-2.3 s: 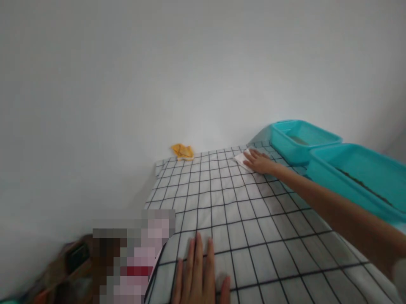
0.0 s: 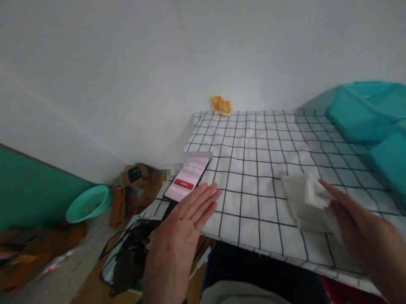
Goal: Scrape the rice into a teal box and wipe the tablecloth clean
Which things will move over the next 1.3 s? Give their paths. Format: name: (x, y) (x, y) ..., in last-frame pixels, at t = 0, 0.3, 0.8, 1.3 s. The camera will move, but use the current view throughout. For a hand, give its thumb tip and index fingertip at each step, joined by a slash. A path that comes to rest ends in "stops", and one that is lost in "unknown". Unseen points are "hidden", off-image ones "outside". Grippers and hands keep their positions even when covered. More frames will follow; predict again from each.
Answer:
white tissue: (307, 203) (293, 189) (183, 242) (377, 218)
right hand: (333, 208)/(322, 184) (306, 219)/(295, 193) (187, 276)/(178, 258) (403, 259)/(378, 215)

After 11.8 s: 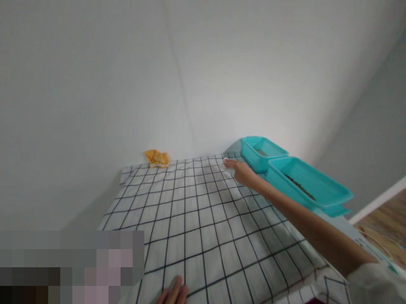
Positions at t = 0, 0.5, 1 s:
white tissue: (228, 165) (229, 207) (238, 208)
right hand: (233, 176)/(218, 166) (250, 218)/(223, 206) (240, 249)/(219, 241)

